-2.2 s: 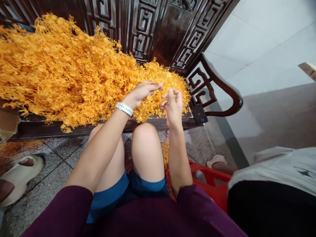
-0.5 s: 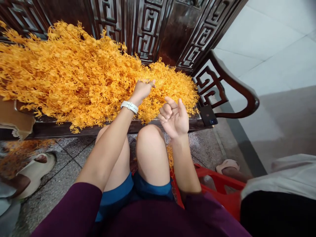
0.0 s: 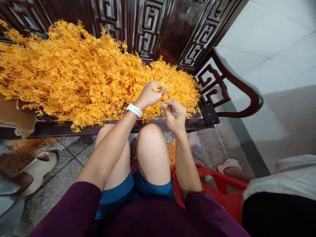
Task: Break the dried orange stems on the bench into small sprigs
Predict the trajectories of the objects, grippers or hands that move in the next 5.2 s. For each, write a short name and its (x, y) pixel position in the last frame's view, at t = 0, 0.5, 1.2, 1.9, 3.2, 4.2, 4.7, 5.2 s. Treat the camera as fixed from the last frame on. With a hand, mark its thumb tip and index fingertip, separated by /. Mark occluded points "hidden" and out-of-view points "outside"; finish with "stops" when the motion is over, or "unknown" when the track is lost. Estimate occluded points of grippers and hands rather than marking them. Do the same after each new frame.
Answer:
branched dried orange stem: (158, 90) (159, 91) (160, 92) (158, 96) (165, 103) (161, 103) (167, 109) (145, 87)
right hand: (161, 106)/(159, 107) (159, 105)/(164, 98) (178, 108)/(177, 98) (182, 106)/(179, 107) (174, 104)/(174, 104) (181, 97)/(182, 91) (174, 106)/(173, 112) (171, 118)/(168, 116)

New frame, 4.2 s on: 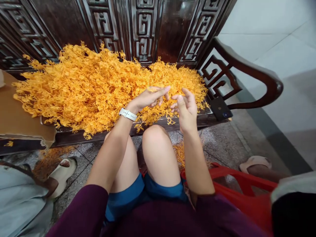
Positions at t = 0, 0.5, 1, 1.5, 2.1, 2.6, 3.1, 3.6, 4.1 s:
branched dried orange stem: (160, 104) (167, 109) (144, 91) (157, 106) (157, 98) (147, 92) (157, 109) (135, 89) (152, 97)
left hand: (173, 86)/(168, 101) (181, 93)/(167, 105) (146, 67)/(147, 85) (167, 87)/(162, 104) (171, 83)/(160, 97) (157, 77)/(154, 86) (169, 104)/(167, 109) (139, 70)/(143, 80) (157, 73)/(165, 82)
right hand: (179, 96)/(181, 89) (173, 105)/(173, 111) (168, 118)/(167, 115) (166, 94)/(166, 94) (165, 93)/(166, 101) (174, 101)/(167, 103) (169, 94)/(166, 105) (184, 133)/(180, 138) (180, 91)/(177, 91)

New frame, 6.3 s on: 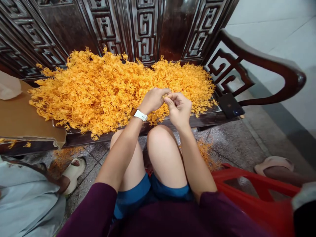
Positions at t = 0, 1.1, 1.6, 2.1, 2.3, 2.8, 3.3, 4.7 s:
branched dried orange stem: (163, 99) (147, 67) (188, 96) (184, 102) (180, 104) (163, 96) (165, 95) (153, 97)
left hand: (167, 95)/(170, 99) (136, 63)/(146, 57) (165, 78)/(172, 85) (171, 102)/(167, 102) (178, 100)/(165, 104) (163, 76)/(159, 86) (168, 80)/(165, 88) (157, 68)/(157, 76)
right hand: (164, 98)/(164, 101) (154, 90)/(156, 100) (207, 80)/(187, 91) (190, 83)/(174, 89) (181, 85)/(168, 91) (169, 93)/(167, 93) (176, 89)/(173, 97) (166, 95)/(163, 99)

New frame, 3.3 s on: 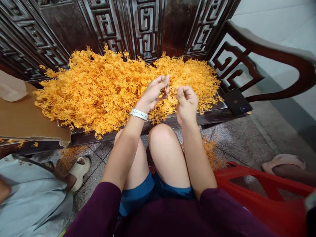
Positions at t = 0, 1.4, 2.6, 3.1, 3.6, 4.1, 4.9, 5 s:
branched dried orange stem: (168, 92) (155, 94) (144, 73) (161, 80) (143, 78) (160, 87) (161, 83) (165, 81)
left hand: (171, 76)/(168, 85) (158, 65)/(159, 73) (133, 59)/(141, 69) (153, 60)/(163, 72) (134, 61)/(142, 68) (164, 66)/(166, 75) (158, 69)/(159, 72) (164, 73)/(164, 76)
right hand: (179, 86)/(176, 94) (169, 92)/(165, 97) (183, 90)/(177, 93) (162, 96)/(162, 105) (183, 98)/(174, 101) (159, 102)/(160, 111) (170, 90)/(164, 96) (167, 89)/(165, 96)

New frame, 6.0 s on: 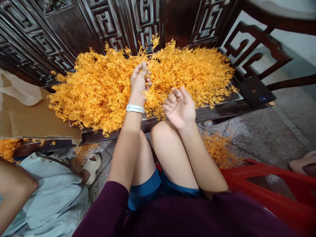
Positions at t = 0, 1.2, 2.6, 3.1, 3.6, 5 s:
branched dried orange stem: (147, 67) (140, 58) (143, 59) (160, 69) (169, 79) (145, 70)
left hand: (146, 57)/(148, 59) (136, 64)/(135, 65) (141, 58)/(144, 63) (165, 69)/(162, 73) (175, 78)/(167, 84) (148, 68)/(147, 70)
right hand: (182, 83)/(171, 92) (184, 90)/(172, 106) (159, 173)/(158, 175) (172, 80)/(174, 82) (182, 76)/(175, 79) (150, 165)/(150, 174)

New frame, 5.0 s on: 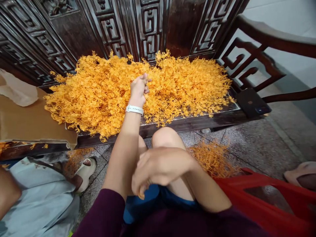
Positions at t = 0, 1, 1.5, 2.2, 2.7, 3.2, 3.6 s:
branched dried orange stem: (147, 78) (155, 74) (145, 78) (166, 92) (169, 96) (171, 96) (162, 87)
left hand: (150, 76)/(149, 77) (163, 82)/(156, 83) (146, 73)/(141, 76) (171, 93)/(166, 88) (179, 91)/(172, 94) (182, 89)/(174, 94) (162, 78)/(159, 82)
right hand: (150, 178)/(150, 189) (158, 115)/(158, 123) (179, 102)/(164, 109) (186, 96)/(183, 100) (176, 98)/(178, 96) (176, 96)/(177, 96) (163, 128)/(164, 131)

